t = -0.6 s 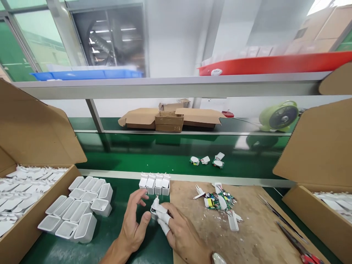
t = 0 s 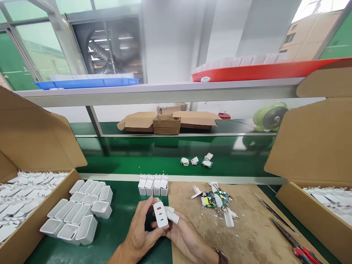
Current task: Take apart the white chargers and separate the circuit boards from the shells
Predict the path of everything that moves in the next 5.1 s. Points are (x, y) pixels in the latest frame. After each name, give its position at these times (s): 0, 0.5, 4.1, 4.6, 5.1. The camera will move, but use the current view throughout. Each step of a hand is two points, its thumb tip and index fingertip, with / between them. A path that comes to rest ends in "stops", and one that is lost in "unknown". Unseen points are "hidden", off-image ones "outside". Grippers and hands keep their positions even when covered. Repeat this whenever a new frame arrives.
white charger: (160, 214) (163, 211) hidden (135, 188) (135, 188)
white charger shell: (102, 210) (102, 210) (102, 210) (102, 210) (110, 213)
circuit board with white plug: hidden hidden (212, 215) (192, 220) (192, 220)
left hand: (161, 221)/(152, 198) (161, 221)/(157, 195) (234, 238)/(228, 212) (162, 212)/(164, 198) (112, 213)/(115, 215)

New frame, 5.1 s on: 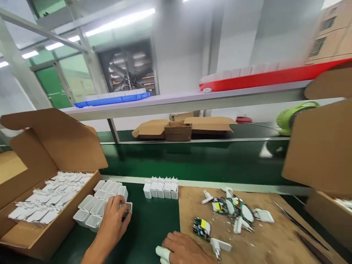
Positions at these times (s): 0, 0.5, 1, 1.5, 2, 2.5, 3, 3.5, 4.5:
white charger shell: (126, 210) (168, 219) (160, 218) (161, 216) (161, 216) (162, 213) stops
circuit board with white plug: (202, 229) (203, 232) (188, 218) (188, 212) (174, 214) (177, 211) (174, 215) (173, 218) (171, 218)
left hand: (128, 210)/(130, 212) (166, 233)/(170, 209) (166, 229)/(163, 204) (167, 235)/(167, 206) (163, 225)/(167, 204) (165, 224)/(161, 198) (163, 221)/(163, 197) stops
right hand: (163, 261)/(164, 259) (220, 243)/(208, 233) (200, 223)/(189, 218) (197, 219)/(187, 201) (188, 226)/(179, 203) (188, 221)/(183, 201) (187, 224)/(177, 204) (184, 229)/(174, 206) (184, 228)/(172, 206)

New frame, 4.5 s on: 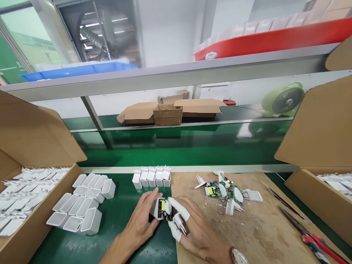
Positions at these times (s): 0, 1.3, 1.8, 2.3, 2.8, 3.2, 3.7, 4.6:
left hand: (156, 213)/(158, 189) (151, 208)/(151, 188) unknown
right hand: (180, 220)/(167, 200) (169, 215)/(159, 210) unknown

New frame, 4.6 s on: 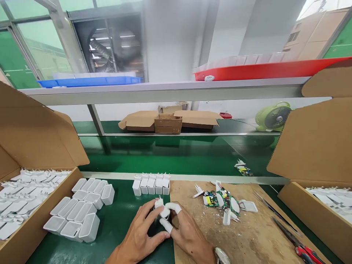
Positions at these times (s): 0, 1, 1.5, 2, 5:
white charger shell: (162, 213) (159, 212) (121, 181) (135, 186) hidden
left hand: (165, 230)/(163, 207) (158, 220)/(161, 210) (125, 186)/(127, 164) (143, 195)/(145, 175) (143, 174)/(129, 154)

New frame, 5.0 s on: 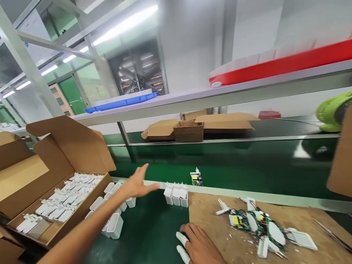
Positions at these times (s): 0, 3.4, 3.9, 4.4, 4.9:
white charger shell: (131, 201) (131, 201) (131, 201) (131, 201) (147, 198)
circuit board with white plug: (196, 178) (196, 178) (212, 235) (194, 219) (191, 214)
left hand: (157, 184)/(146, 164) (163, 202)/(163, 188) (140, 200)/(143, 198) (148, 201)/(151, 200) (145, 202)/(147, 205)

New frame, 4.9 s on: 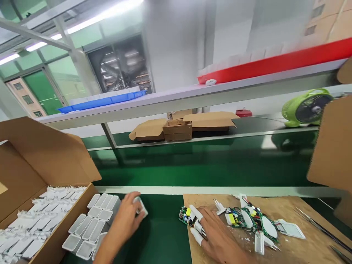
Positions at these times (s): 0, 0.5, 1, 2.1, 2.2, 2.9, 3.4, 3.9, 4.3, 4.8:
white charger shell: (140, 207) (170, 216) (168, 221) (170, 223) (170, 224) (170, 226) (170, 227) (172, 230) (174, 234) (170, 234)
circuit board with white plug: (187, 216) (189, 216) (179, 223) (179, 225) (179, 225) (179, 227) (179, 228) (180, 231) hidden hidden
left hand: (138, 210)/(140, 213) (170, 229)/(162, 200) (168, 231)/(166, 202) (169, 233)/(167, 203) (169, 232)/(167, 203) (170, 235)/(169, 204) (170, 234)/(169, 204) (173, 239)/(170, 207) (175, 243)/(175, 210) (169, 227)/(172, 219)
right hand: (204, 232)/(191, 214) (201, 228)/(191, 209) (197, 239)/(184, 212) (194, 238)/(182, 213) (194, 237)/(182, 213) (193, 239)/(180, 219) (196, 243)/(181, 221) (192, 243)/(180, 223) (186, 237)/(180, 218) (178, 250)/(171, 227)

